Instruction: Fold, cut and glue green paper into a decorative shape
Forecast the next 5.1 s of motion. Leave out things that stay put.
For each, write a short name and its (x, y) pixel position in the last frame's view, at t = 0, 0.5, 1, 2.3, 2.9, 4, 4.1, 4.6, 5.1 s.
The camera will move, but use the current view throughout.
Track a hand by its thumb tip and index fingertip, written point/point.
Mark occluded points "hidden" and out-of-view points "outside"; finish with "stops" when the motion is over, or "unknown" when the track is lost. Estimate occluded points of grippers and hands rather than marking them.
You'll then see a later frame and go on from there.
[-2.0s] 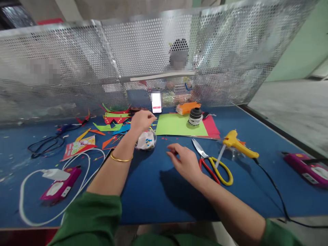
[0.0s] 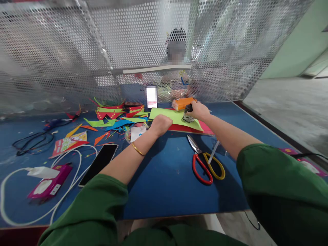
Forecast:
green paper sheet: (174, 118) (174, 120) (180, 161) (162, 216) (154, 205) (154, 205) (155, 208) (156, 187) (154, 182)
left hand: (168, 122)/(168, 125) (160, 113)/(161, 119) (156, 151)/(162, 151) (124, 197)/(137, 193) (140, 146)/(139, 143) (142, 227)/(140, 237) (139, 221)/(139, 230) (137, 174)/(130, 182) (133, 171)/(131, 176)
right hand: (186, 113)/(191, 105) (189, 112)/(193, 103) (209, 109)/(205, 107) (213, 216)/(207, 217) (195, 204)/(186, 206) (198, 215)/(195, 217) (195, 208)/(192, 210) (178, 163)/(181, 171) (175, 160)/(181, 158)

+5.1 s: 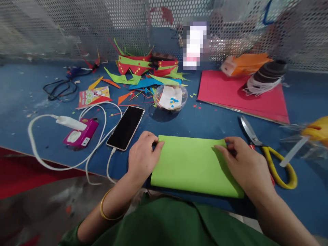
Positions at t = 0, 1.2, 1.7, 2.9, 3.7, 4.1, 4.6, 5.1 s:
green paper sheet: (194, 165) (192, 165) (189, 161) (198, 160) (196, 164) (195, 164) (197, 164) (200, 163)
left hand: (161, 142)/(158, 146) (158, 140)/(155, 139) (163, 138)/(165, 138) (183, 150)/(197, 142) (176, 149)/(198, 145) (179, 150)/(198, 146) (194, 162)/(198, 145) (194, 162)/(199, 147)
right hand: (219, 143)/(222, 142) (214, 143)/(225, 140) (215, 143)/(223, 137) (221, 146)/(225, 138) (226, 148)/(225, 137) (211, 186)/(207, 157) (208, 216)/(209, 178) (179, 221)/(180, 182)

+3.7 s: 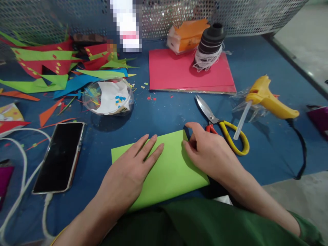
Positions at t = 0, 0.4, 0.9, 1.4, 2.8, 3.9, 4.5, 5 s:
green paper sheet: (163, 171) (160, 173) (164, 169) (166, 168) (167, 171) (161, 177) (164, 171) (157, 172)
left hand: (137, 163)/(162, 147) (141, 161)/(162, 148) (162, 168)/(163, 146) (162, 167)/(164, 147) (161, 171)/(165, 148) (159, 168)/(163, 147) (162, 172)/(164, 150) (195, 218)/(185, 178)
right hand: (189, 140)/(187, 127) (175, 199)/(170, 161) (185, 222)/(178, 180) outside/(149, 202) (135, 245)/(123, 215) (178, 224)/(183, 170) (186, 215)/(190, 176) (181, 239)/(185, 187)

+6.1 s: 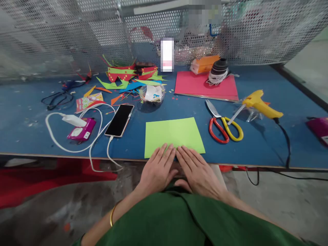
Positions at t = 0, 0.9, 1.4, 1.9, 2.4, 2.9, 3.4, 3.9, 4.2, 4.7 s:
green paper sheet: (173, 136) (170, 135) (175, 123) (173, 115) (179, 110) (171, 135) (170, 135) (170, 129) (170, 128) (172, 130)
left hand: (178, 168)/(176, 149) (157, 154)/(158, 148) (162, 126)/(167, 126) (151, 111)/(154, 114) (138, 109)/(136, 105) (157, 140)/(167, 135) (159, 146)/(164, 143) (160, 141)/(160, 143) (159, 141)/(159, 143) (159, 143)/(161, 145)
right hand: (175, 179)/(178, 152) (187, 149)/(180, 145) (193, 123)/(189, 126) (189, 112)/(188, 105) (204, 100)/(203, 101) (198, 138)/(189, 134) (197, 145)/(191, 141) (197, 142)/(194, 141) (197, 142)/(196, 142) (197, 143)/(192, 139)

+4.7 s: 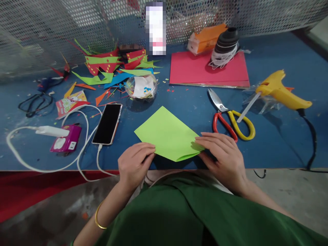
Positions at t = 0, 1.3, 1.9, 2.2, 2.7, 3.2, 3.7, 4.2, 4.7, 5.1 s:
green paper sheet: (168, 135) (170, 166) (171, 143) (170, 147) (168, 141) (170, 133) (170, 131) (171, 131) stops
left hand: (154, 151)/(156, 153) (142, 148)/(150, 139) (161, 159)/(169, 149) (156, 153)/(166, 146) (155, 154)/(164, 149) (163, 144)/(159, 147) (166, 134)/(160, 139) (165, 130)/(161, 137) (166, 130)/(161, 134) (166, 130)/(162, 133)
right hand: (199, 149)/(193, 144) (197, 147)/(173, 152) (191, 160)/(185, 147) (190, 161)/(188, 146) (202, 152)/(196, 147) (204, 151)/(204, 148) (203, 148)/(204, 142) (203, 147)/(204, 143) (204, 147)/(204, 139) (204, 147)/(205, 139)

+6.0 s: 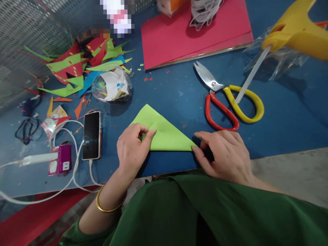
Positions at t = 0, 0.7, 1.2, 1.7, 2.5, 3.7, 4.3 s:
green paper sheet: (157, 133) (158, 132) (151, 130) (153, 129) (153, 130) (152, 136) (154, 139)
left hand: (152, 131)/(147, 135) (157, 136)/(158, 130) (187, 174)/(182, 140) (187, 181)/(187, 144) (187, 181)/(187, 144) (149, 178)/(140, 142) (139, 151)/(138, 151)
right hand: (196, 146)/(195, 137) (195, 146)/(195, 137) (196, 146)/(196, 137) (202, 150)/(204, 144) (209, 150)/(210, 153) (198, 164)/(187, 157) (195, 157)/(189, 140)

